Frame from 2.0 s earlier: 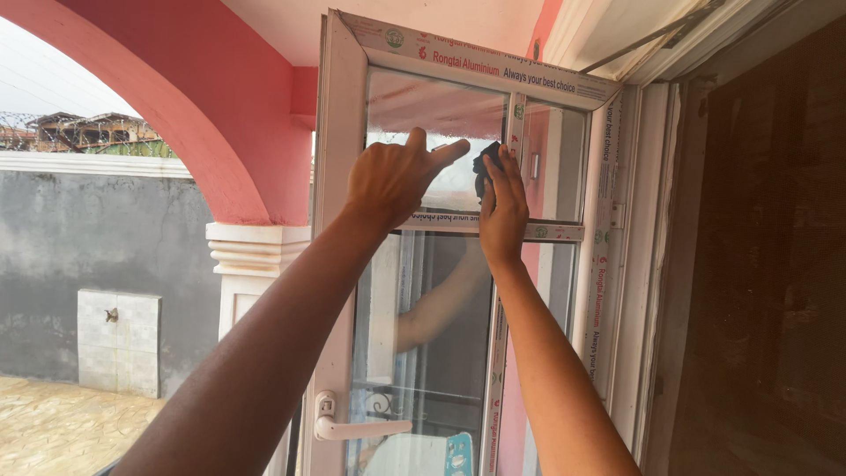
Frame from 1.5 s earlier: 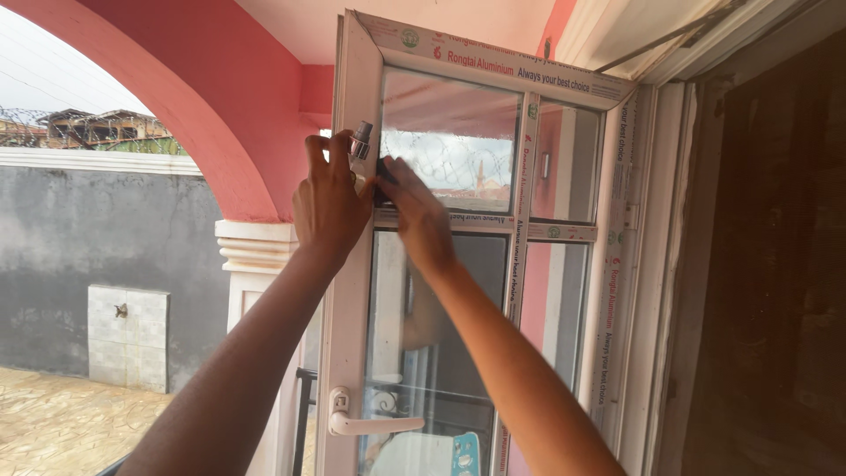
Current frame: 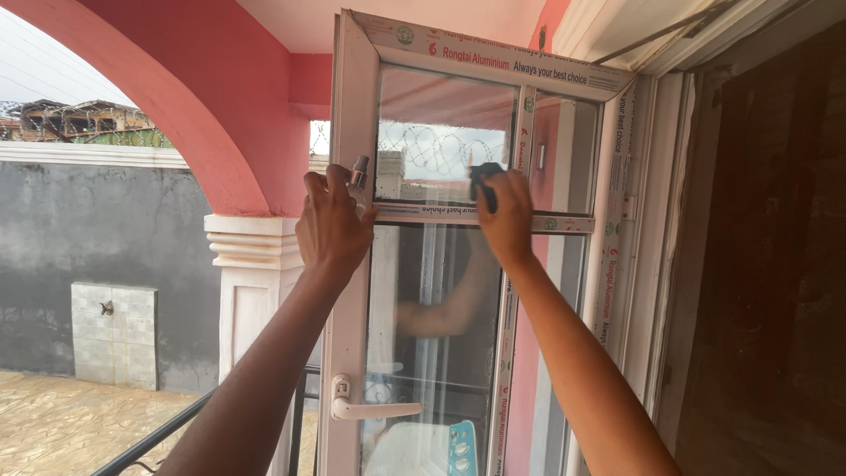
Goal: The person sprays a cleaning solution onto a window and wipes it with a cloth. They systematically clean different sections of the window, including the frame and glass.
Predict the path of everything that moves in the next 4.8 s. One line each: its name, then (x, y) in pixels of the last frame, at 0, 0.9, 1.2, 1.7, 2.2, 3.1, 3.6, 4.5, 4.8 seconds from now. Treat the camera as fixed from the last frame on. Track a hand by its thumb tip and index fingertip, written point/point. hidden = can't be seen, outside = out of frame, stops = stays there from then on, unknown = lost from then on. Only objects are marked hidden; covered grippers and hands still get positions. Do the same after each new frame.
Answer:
black cleaning cloth: (484, 181) (388, 94) (386, 117) (430, 160) (384, 91) (377, 140) (399, 182) (373, 189) (431, 186)
small clear spray bottle: (357, 182) (351, 193) (349, 196) (332, 144) (337, 145) (333, 151) (327, 153) (335, 151) (336, 152)
left hand: (374, 211)/(346, 179) (366, 227)/(337, 194) (364, 231)/(336, 198) (354, 176)/(317, 144) (359, 181)/(320, 143) (349, 186)/(320, 148) (343, 187)/(313, 149) (356, 185)/(322, 149) (358, 188)/(323, 153)
right hand: (478, 188)/(483, 180) (386, 103)/(388, 87) (388, 139)/(386, 122) (429, 176)/(430, 162) (382, 101)/(386, 86) (378, 154)/(378, 135) (403, 198)/(398, 178) (376, 203)/(369, 185) (433, 197)/(429, 178)

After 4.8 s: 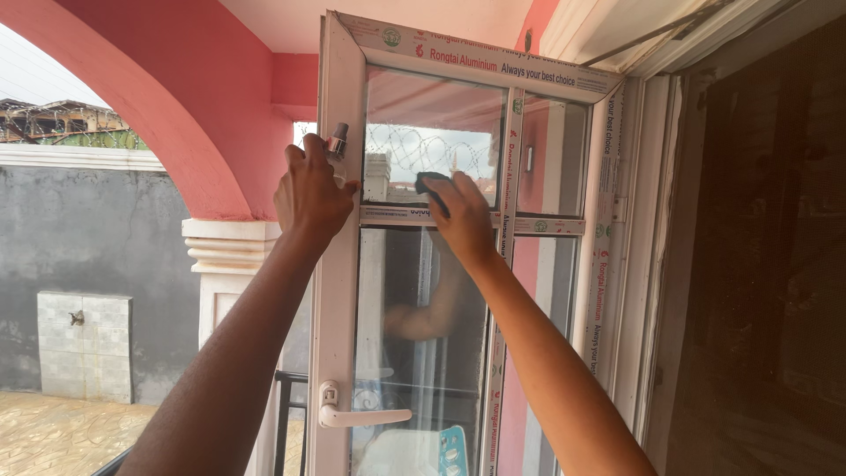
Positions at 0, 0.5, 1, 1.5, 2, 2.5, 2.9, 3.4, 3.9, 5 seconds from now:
black cleaning cloth: (431, 186) (491, 137) (484, 133) (476, 126) (378, 90) (430, 138) (435, 140) (443, 144) (422, 159) (373, 69)
small clear spray bottle: (336, 149) (337, 160) (334, 163) (328, 150) (329, 151) (323, 130) (330, 124) (338, 117) (346, 111) (331, 127)
left hand: (357, 187)/(322, 149) (359, 193)/(325, 158) (353, 195)/(320, 161) (353, 185)/(315, 151) (354, 186)/(314, 154) (339, 165)/(318, 84) (344, 101)/(379, 51) (323, 82)/(344, 43) (337, 156)/(330, 73) (361, 173)/(317, 131)
right hand: (433, 198)/(429, 178) (492, 142)/(493, 127) (484, 140)/(487, 127) (477, 132)/(479, 118) (375, 98)/(378, 85) (429, 150)/(427, 134) (440, 150)/(440, 135) (443, 154)/(447, 140) (425, 169)/(422, 149) (370, 82)/(373, 63)

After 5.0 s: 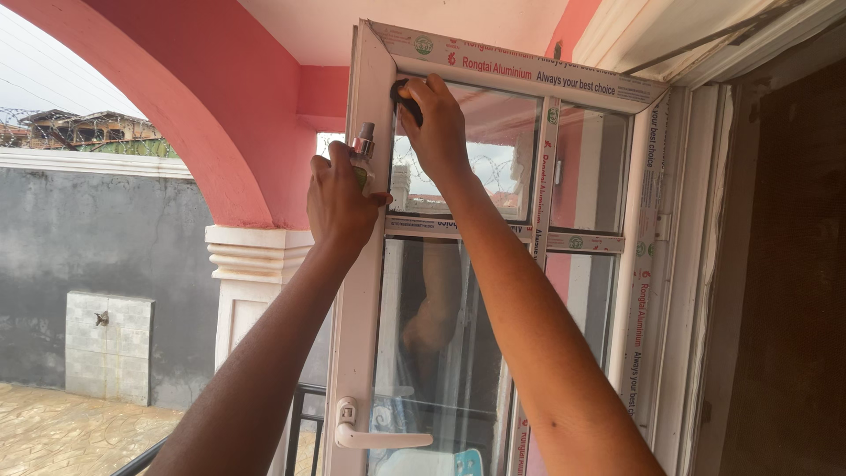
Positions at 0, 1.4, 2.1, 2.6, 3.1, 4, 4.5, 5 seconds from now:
black cleaning cloth: (403, 98) (405, 202) (465, 101) (536, 141) (430, 193) (638, 198) (660, 212) (658, 220)
small clear spray bottle: (361, 155) (351, 171) (363, 187) (373, 193) (381, 197) hidden hidden (590, 196)
left hand: (390, 200)/(348, 159) (384, 205)/(345, 175) (387, 222)/(355, 190) (392, 230)/(360, 196) (400, 233)/(369, 196) (565, 176)/(599, 100) (577, 192)/(621, 138) (557, 240)/(591, 179)
right hand: (400, 110)/(404, 92) (413, 220)/(403, 200) (471, 122)/(462, 95) (542, 165)/(539, 134) (439, 221)/(429, 188) (637, 205)/(640, 184) (659, 216)/(665, 203) (655, 223)/(662, 209)

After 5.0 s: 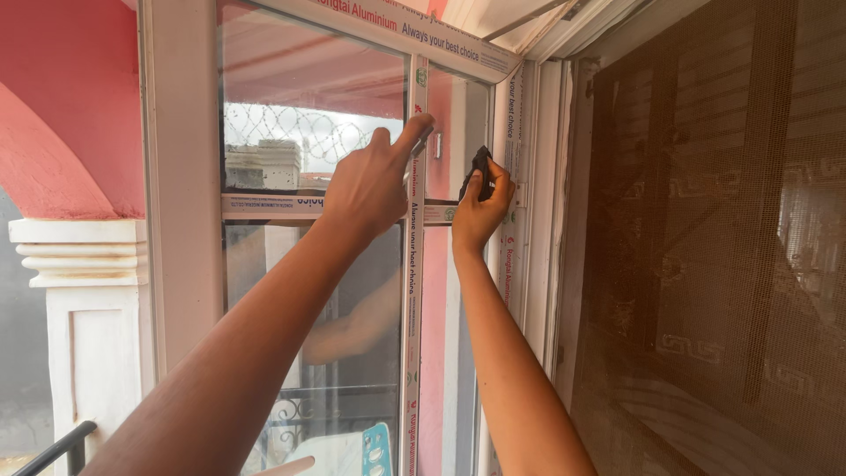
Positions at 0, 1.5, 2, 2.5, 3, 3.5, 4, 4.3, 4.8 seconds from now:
black cleaning cloth: (481, 169) (467, 83) (486, 119) (459, 190) (451, 132) (463, 163) (491, 164) (491, 177) (452, 158)
small clear spray bottle: (419, 143) (385, 191) (381, 185) (381, 182) (379, 181) hidden hidden hidden (406, 178)
left hand: (388, 189)/(421, 124) (377, 228)/(373, 186) (387, 217)/(364, 182) (396, 207)/(362, 179) (397, 208)/(360, 175) (414, 181)/(440, 88) (414, 140)/(443, 80) (407, 190)/(445, 143) (408, 214)/(400, 135)
right hand: (479, 172)/(485, 159) (474, 102)/(467, 80) (483, 122)/(490, 107) (461, 206)/(454, 182) (455, 148)/(446, 121) (461, 173)/(463, 147) (490, 175)/(489, 158) (489, 186)/(493, 170) (450, 173)/(448, 143)

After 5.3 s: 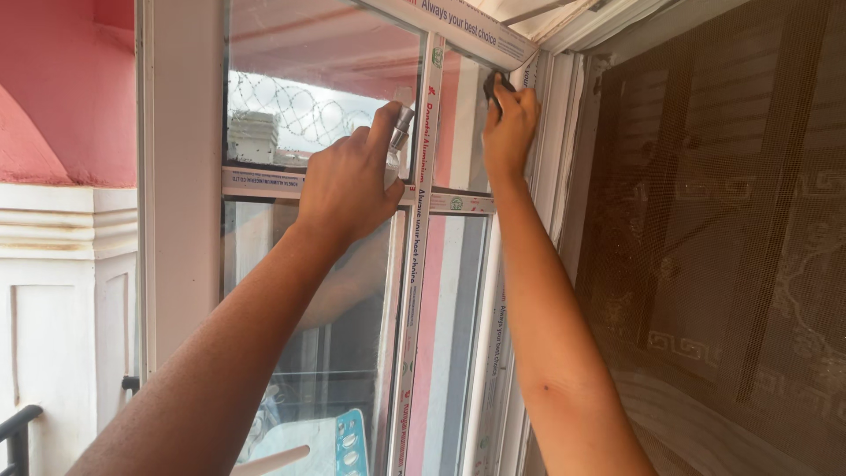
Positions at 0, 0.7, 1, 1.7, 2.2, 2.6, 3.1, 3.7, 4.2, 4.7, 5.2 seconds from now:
black cleaning cloth: (496, 87) (511, 122) (538, 104) (445, 221) (398, 262) (349, 295) (423, 362) outside outside outside outside
small clear spray bottle: (395, 145) (418, 165) (344, 173) (321, 329) (199, 318) (230, 328) (300, 343) (365, 437) outside outside outside
white-framed window sash: (330, 235) (330, 235) (330, 235) (330, 235) (327, 247) (361, 257) (421, 284) (472, 376) (509, 431) (518, 449) (518, 449)
left hand: (395, 185)/(388, 107) (414, 199)/(426, 113) (352, 207)/(339, 142) (335, 340)/(335, 286) (227, 324)/(220, 276) (254, 336)/(254, 301) (315, 354)/(325, 322) (361, 462)/(391, 420) outside outside outside/(408, 469)
right hand: (492, 102)/(497, 74) (507, 138)/(509, 106) (534, 119)/(538, 88) (439, 235)/(446, 208) (396, 272)/(399, 248) (353, 311)/(340, 302) (418, 370)/(432, 356) outside/(391, 461) outside outside outside

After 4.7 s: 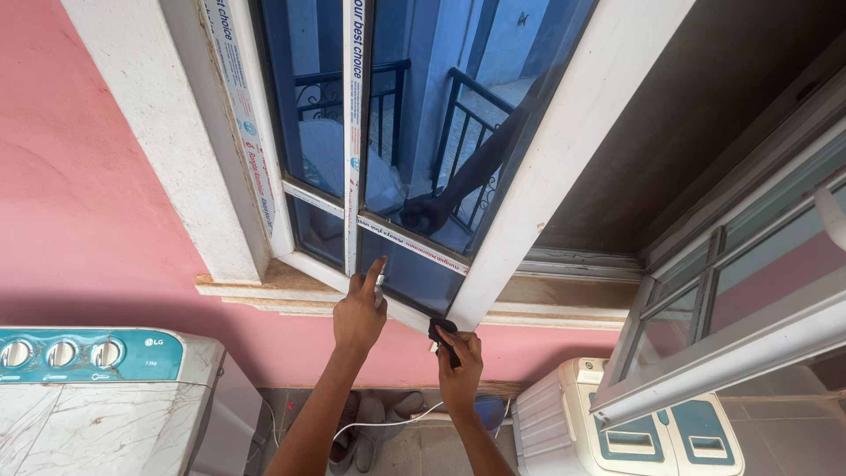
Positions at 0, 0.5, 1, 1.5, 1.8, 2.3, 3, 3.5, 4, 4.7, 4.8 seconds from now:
black cleaning cloth: (444, 336) (404, 313) (352, 308) (365, 318) (336, 318) (326, 324) (334, 288) (433, 276) (452, 267) (438, 272) (440, 266)
small clear spray bottle: (378, 288) (346, 313) (346, 331) (369, 337) (401, 316) (381, 298) (430, 331) (453, 314) (484, 295) (485, 284) (484, 287)
left hand: (379, 302)/(379, 259) (361, 305)/(340, 282) (353, 316)/(358, 317) (361, 320)/(368, 322) (338, 326)/(344, 314) (321, 325)/(324, 318) (338, 287)/(334, 290) (441, 295)/(447, 279) (450, 272)/(449, 264) (432, 283)/(446, 269) (436, 259)/(439, 254)
right hand: (445, 349)/(440, 330) (411, 308)/(412, 299) (363, 309)/(362, 304) (359, 349)/(375, 298) (393, 327)/(401, 280) (372, 302)/(382, 271) (418, 325)/(434, 304) (442, 315)/(459, 287) (471, 304)/(484, 271) (471, 290)/(491, 261) (471, 291)/(491, 263)

